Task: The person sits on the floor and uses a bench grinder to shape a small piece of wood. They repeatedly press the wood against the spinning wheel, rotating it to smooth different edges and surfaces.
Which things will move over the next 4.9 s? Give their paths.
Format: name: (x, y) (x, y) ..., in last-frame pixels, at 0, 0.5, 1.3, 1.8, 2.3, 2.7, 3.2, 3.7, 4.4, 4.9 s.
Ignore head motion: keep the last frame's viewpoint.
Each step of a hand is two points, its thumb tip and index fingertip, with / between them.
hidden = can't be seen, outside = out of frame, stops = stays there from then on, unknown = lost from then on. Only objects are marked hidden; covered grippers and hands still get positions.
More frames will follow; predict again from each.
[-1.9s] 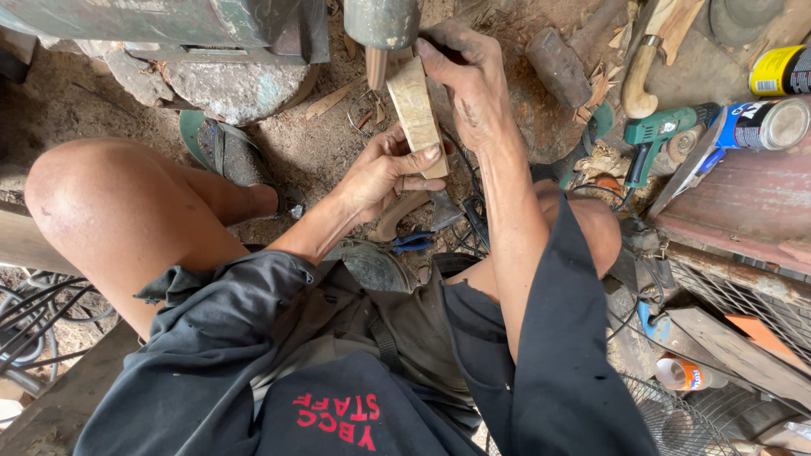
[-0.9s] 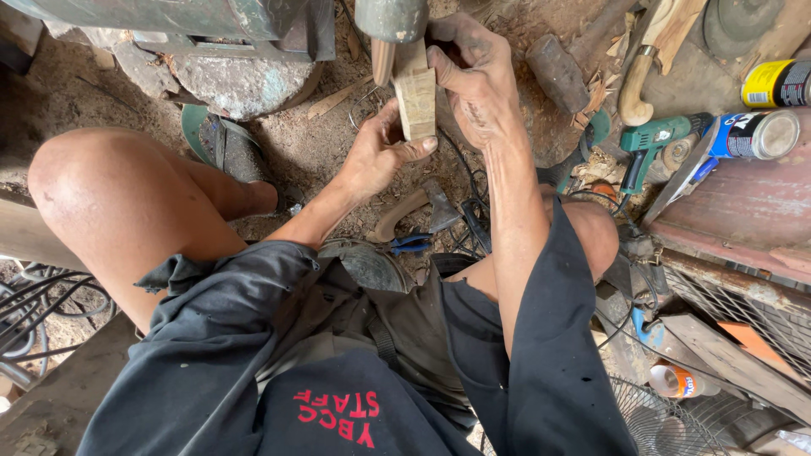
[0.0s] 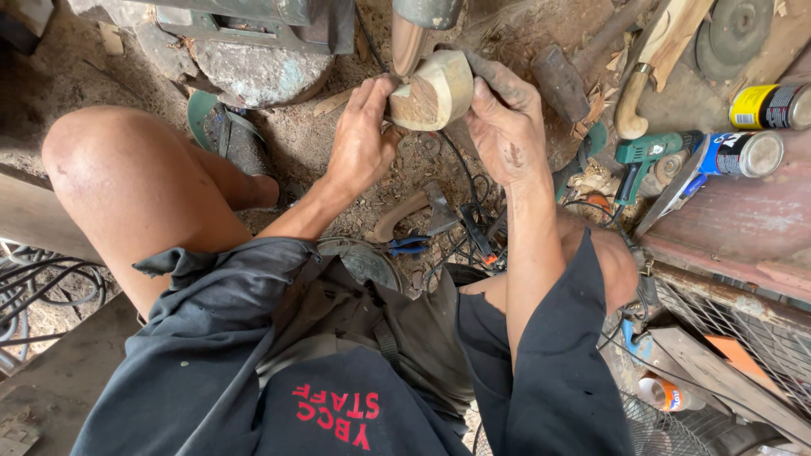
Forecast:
curved pale wooden handle blank: (431, 92) (418, 84) (422, 105) (423, 110) (425, 114) (427, 112) (423, 101) (420, 93) (415, 93) (415, 86)
left hand: (390, 128)/(399, 86) (405, 133)/(409, 92) (438, 159)/(437, 123) (437, 153)/(447, 136) (435, 146)/(444, 139) (438, 167)/(436, 119) (435, 148)/(439, 128) (430, 127)/(435, 116) (428, 147)/(427, 113) (424, 123)/(426, 94)
right hand: (477, 85)/(463, 57) (450, 76)/(438, 45) (431, 61)/(435, 39) (427, 47)/(434, 11) (433, 41)/(438, 22) (441, 58)/(441, 19) (435, 91)/(434, 17) (434, 74)/(437, 8) (427, 79)/(434, 4) (432, 57)/outside

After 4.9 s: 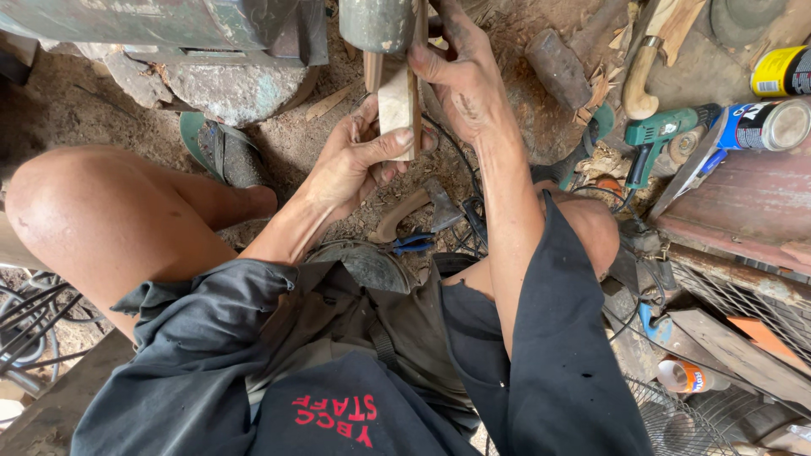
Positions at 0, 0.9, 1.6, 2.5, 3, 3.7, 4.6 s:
curved pale wooden handle blank: (399, 95) (425, 116) (397, 106) (398, 87) (397, 94) (399, 67) (398, 64)
left hand: (409, 136)/(413, 101) (426, 192)/(400, 136) (409, 167)/(405, 115) (407, 148)/(409, 113) (410, 174)/(417, 123) (400, 101)/(413, 83) (397, 82)/(409, 72)
right hand: (413, 65)/outside (446, 127)/(449, 37) (410, 77)/outside (412, 61)/outside (414, 47)/outside outside outside

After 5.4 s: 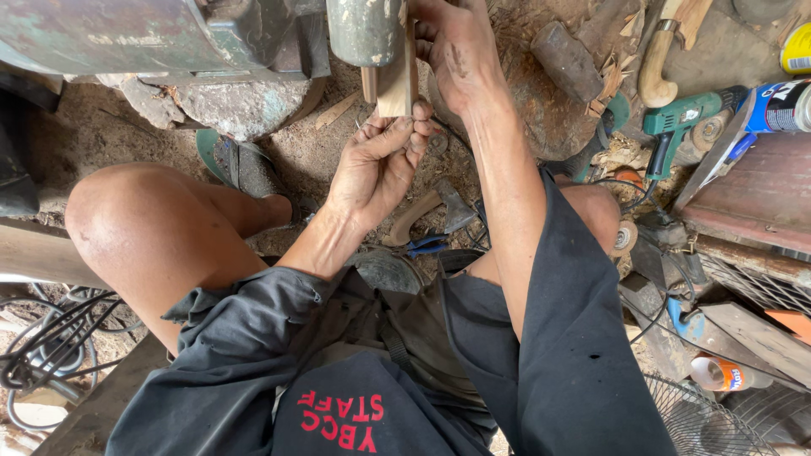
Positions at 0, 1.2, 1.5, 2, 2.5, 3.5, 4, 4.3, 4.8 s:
curved pale wooden handle blank: (398, 76) (410, 148) (448, 150) (419, 169) (440, 124) (407, 87) (405, 89) (400, 95) (406, 133)
left hand: (404, 122)/(412, 103) (427, 211)/(428, 188) (422, 209)/(412, 170) (416, 203)/(408, 168) (438, 206)/(430, 162) (422, 114)/(425, 98) (418, 115)/(421, 98) (418, 143)/(419, 112) (442, 209)/(426, 162)
right hand: (420, 2)/outside (429, 141)/(422, 56) (488, 167)/(488, 79) (451, 191)/(448, 118) (448, 136)/(468, 70) outside (427, 13)/outside (423, 26)/outside (418, 108)/(419, 57)

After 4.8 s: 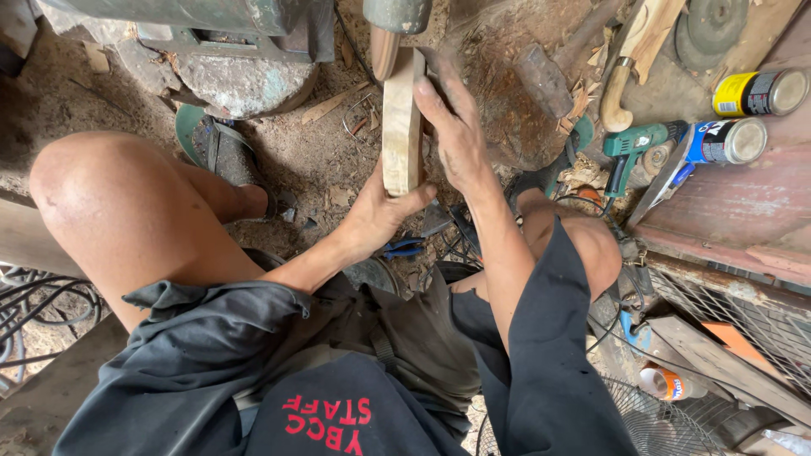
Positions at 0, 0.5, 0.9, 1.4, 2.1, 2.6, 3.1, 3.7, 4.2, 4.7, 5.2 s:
left hand: (432, 196)/(417, 153) (428, 196)/(413, 153) (431, 188)/(419, 149) (435, 184)/(424, 143) (432, 177)/(420, 133) (431, 190)/(418, 148) (432, 206)/(419, 168) (427, 203)/(417, 160) (429, 201)/(419, 164) (432, 179)/(421, 144) (430, 180)/(420, 135)
right hand: (417, 97)/(419, 52) (418, 92)/(413, 53) (421, 81)/(416, 43) (430, 73)/(423, 37) (428, 64)/(424, 22) (423, 82)/(419, 39) (419, 101)/(416, 63) (420, 100)/(418, 59) (417, 94)/(414, 51) (420, 68)/(418, 27) (420, 64)/(416, 23)

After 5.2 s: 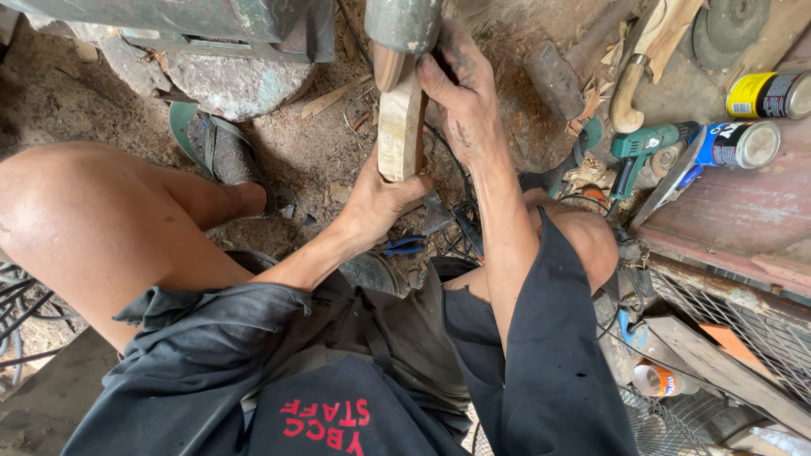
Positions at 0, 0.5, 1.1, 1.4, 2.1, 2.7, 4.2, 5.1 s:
curved pale wooden handle blank: (400, 114) (414, 94) (401, 104) (401, 106) (403, 107) (398, 108) (402, 115) (398, 109)
left hand: (430, 186)/(420, 138) (434, 169)/(425, 121) (431, 163)/(420, 126) (429, 165)/(419, 127) (430, 182)/(420, 139) (429, 173)/(419, 134) (433, 175)/(423, 130) (429, 164)/(419, 119)
right hand: (420, 67)/(418, 20) (433, 73)/(450, 2) (423, 72)/outside (421, 75)/outside (420, 91)/(433, 26) (416, 81)/(425, 16) (431, 71)/(439, 25) (418, 51)/(415, 14)

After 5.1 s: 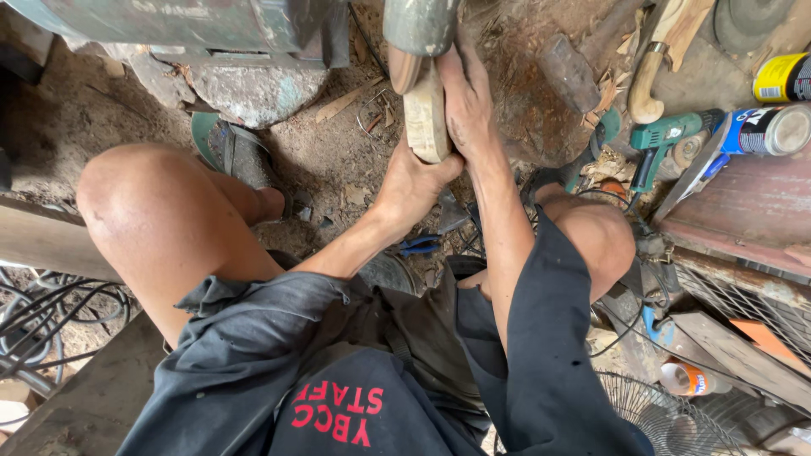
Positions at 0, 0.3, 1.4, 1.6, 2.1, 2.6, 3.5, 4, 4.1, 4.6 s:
left hand: (458, 161)/(447, 117) (459, 158)/(446, 114) (457, 161)/(446, 117) (458, 163)/(448, 122) (456, 161)/(449, 127) (454, 172)/(447, 128) (469, 137)/(451, 107) (465, 130)/(449, 100) (464, 130)/(448, 100) (466, 142)/(446, 105)
right hand: (446, 50)/(441, 14) (448, 44)/(447, 5) (451, 48)/(446, 9) (448, 48)/(445, 9) (449, 49)/(443, 10) (450, 53)/(445, 13) (446, 30)/outside (458, 23)/outside (458, 25)/outside (458, 33)/outside

